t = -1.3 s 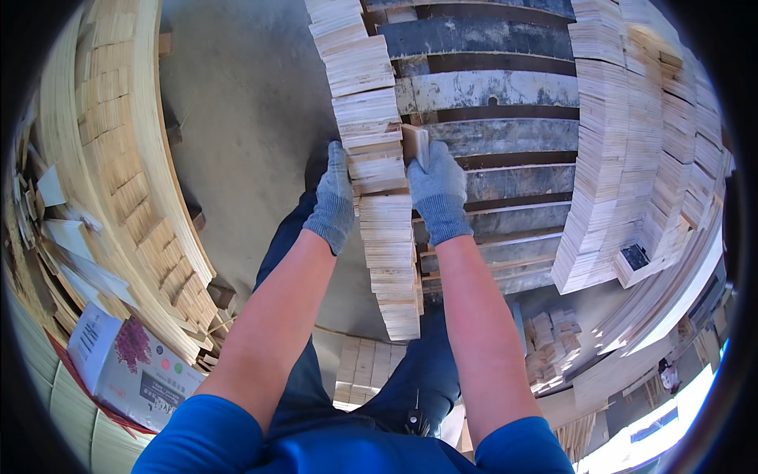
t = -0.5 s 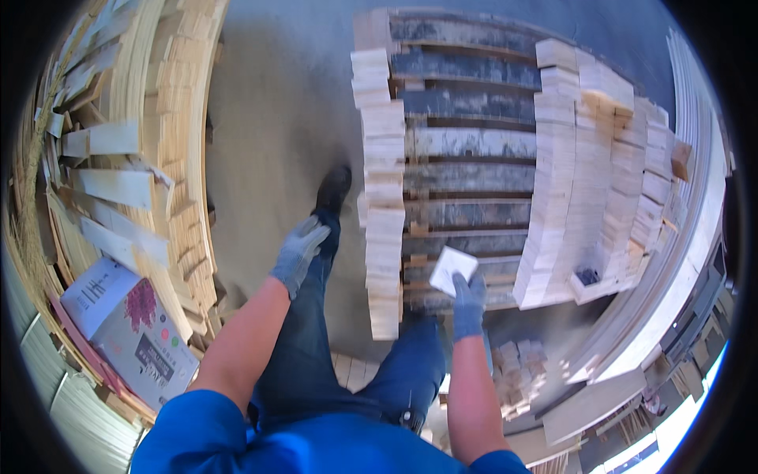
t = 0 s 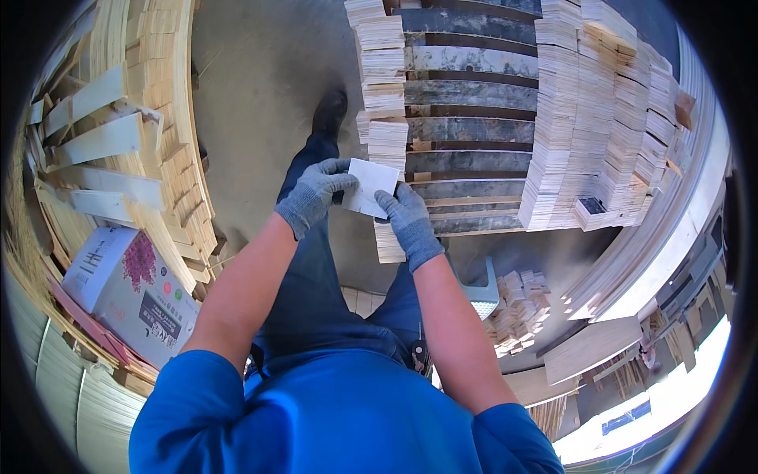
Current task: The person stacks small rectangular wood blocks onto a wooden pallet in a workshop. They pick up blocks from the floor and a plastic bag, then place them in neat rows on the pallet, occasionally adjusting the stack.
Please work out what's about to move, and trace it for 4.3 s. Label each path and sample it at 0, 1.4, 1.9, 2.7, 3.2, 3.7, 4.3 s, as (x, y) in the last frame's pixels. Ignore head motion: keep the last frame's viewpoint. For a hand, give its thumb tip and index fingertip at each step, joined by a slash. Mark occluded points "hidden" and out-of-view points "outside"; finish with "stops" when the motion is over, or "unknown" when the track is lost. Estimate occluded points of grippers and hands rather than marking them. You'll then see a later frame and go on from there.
thin square wood piece: (370, 187) (263, 163) (163, 224) hidden hidden hidden hidden
left hand: (352, 178)/(355, 166) (248, 180)/(242, 164) (158, 254)/(151, 232) (187, 209)/(194, 191) (282, 168)/(283, 153) (349, 205)/(346, 195) (423, 308)/(421, 295)
right hand: (378, 195)/(381, 187) (430, 204)/(430, 210) (438, 172)/(438, 170) (433, 197)/(438, 194) (451, 243)/(454, 236) (460, 299)/(462, 295) (484, 319)/(486, 314)

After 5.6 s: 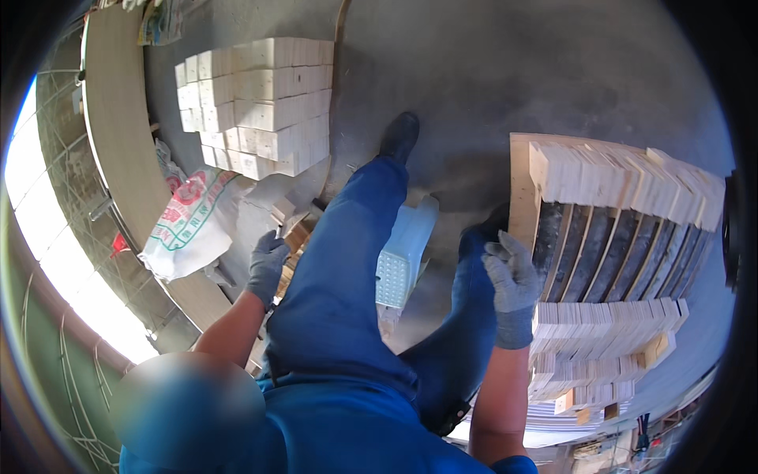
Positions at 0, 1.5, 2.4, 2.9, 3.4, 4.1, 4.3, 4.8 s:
stack of square wood pieces: hidden (206, 102) (206, 102) (209, 99) (220, 83) (202, 99) (198, 118) (500, 337)
left hand: (288, 253)/(280, 236) (215, 124)/(189, 127) (229, 100)/(206, 91) (233, 99)/(210, 92) (234, 84)/(208, 81) (205, 103)/(186, 97) (211, 103)/(196, 79) (493, 361)/(528, 332)
right hand: (489, 264)/(501, 238) (563, 330)/(608, 313) (515, 248)/(548, 222) (543, 266)/(569, 247) (535, 265)/(562, 247) (523, 299)/(558, 291) (494, 292)/(551, 283) (494, 344)/(561, 323)

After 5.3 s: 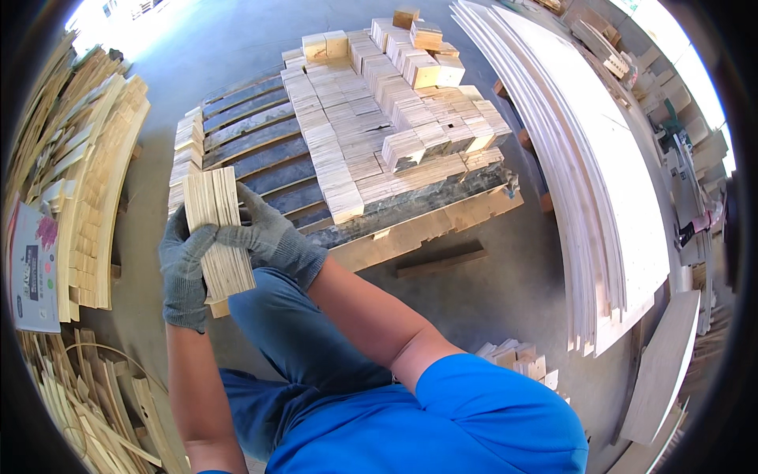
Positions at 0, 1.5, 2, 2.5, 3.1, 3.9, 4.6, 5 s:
stack of square wood pieces: (219, 233) (328, 66) (325, 52) stops
stack of square wood pieces: outside outside outside outside outside outside (296, 468) outside
left hand: (210, 227)/(200, 202) (253, 209)/(236, 176) (254, 215)/(236, 183) (247, 178)/(241, 164) (175, 414)/(159, 414) outside (298, 473)/(299, 467) outside/(309, 473)
right hand: (219, 236)/(232, 180) (337, 58)/(342, 68) (336, 62)/(338, 75) (262, 107)/(258, 109) (140, 219)/(134, 204) (196, 450)/(189, 433) (222, 446)/(214, 429) (222, 443)/(214, 426)

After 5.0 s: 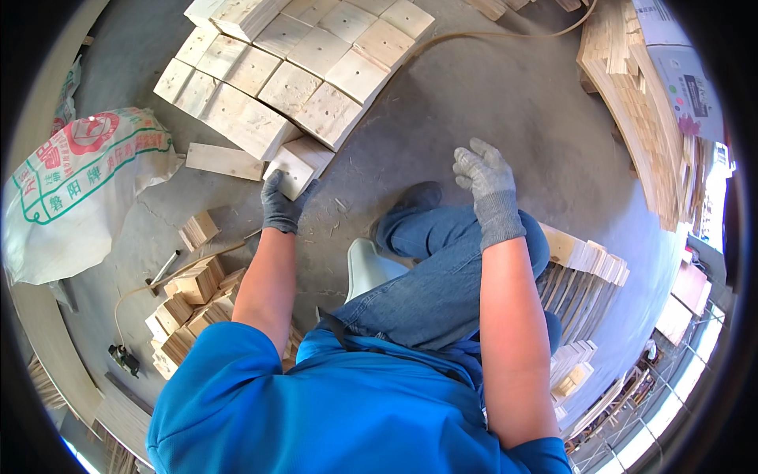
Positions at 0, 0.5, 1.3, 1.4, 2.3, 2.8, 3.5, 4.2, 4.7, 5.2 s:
stack of square wood pieces: (290, 172) (288, 175) (298, 168) (299, 168) (553, 168) (601, 381) (557, 387) (564, 392) (561, 389) (564, 380)
left hand: (279, 171)/(287, 160) (275, 173)/(283, 162) (285, 151)/(304, 140) (285, 154)/(302, 142) (511, 99)/(522, 94) (624, 345)/(636, 323) (541, 202)/(549, 187) (573, 226)/(575, 210) (564, 221)/(564, 208) (563, 195)/(569, 181)
right hand: (458, 152)/(470, 144) (454, 154)/(468, 144) (439, 161)/(458, 147) (439, 160)/(459, 147) (577, 155)/(571, 149) (603, 377)/(601, 361) (562, 382)/(562, 393) (559, 375)/(562, 382) (556, 379)/(558, 381) (565, 355)/(571, 355)

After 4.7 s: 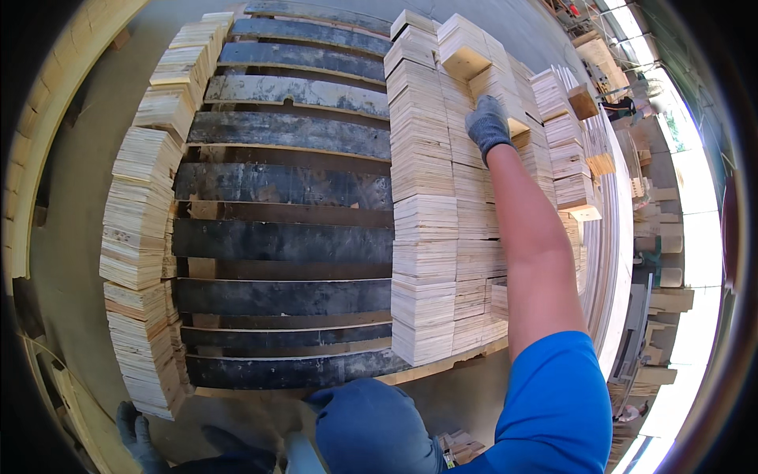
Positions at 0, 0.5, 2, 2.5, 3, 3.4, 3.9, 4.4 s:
left hand: (140, 417)/(129, 403) outside/(129, 471) outside outside outside outside outside outside
right hand: (475, 113)/(481, 104) (415, 131)/(415, 108) unknown

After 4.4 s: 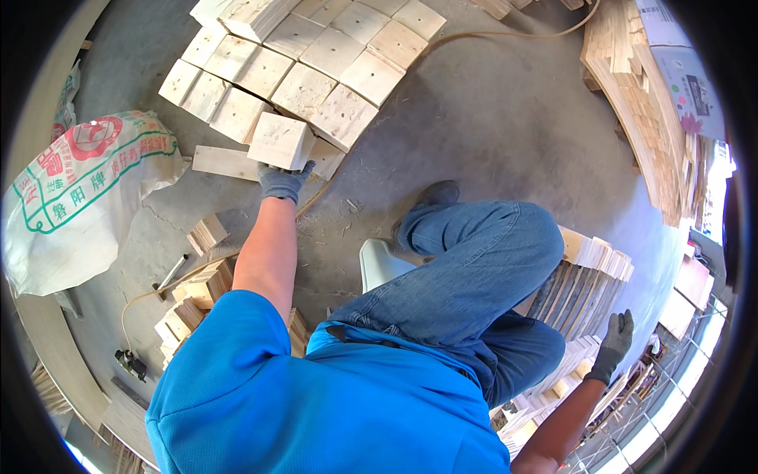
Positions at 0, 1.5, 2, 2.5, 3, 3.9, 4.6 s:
tall stack of square wood pieces: (281, 142) (286, 161) (363, 185) (547, 141) (507, 143) (577, 372) (553, 395)
left hand: (313, 163)/(290, 135) (314, 181)/(304, 149) (381, 220)/(392, 191) (509, 117)/(514, 123) (477, 138)/(467, 140) (570, 366)/(573, 361) (544, 393)/(541, 393)
right hand: (615, 317)/(627, 311) (616, 313)/(629, 307) (495, 311)/(530, 263) (575, 191)/(613, 175) (560, 162)/(567, 158) (591, 399)/(586, 392) (565, 404)/(559, 412)

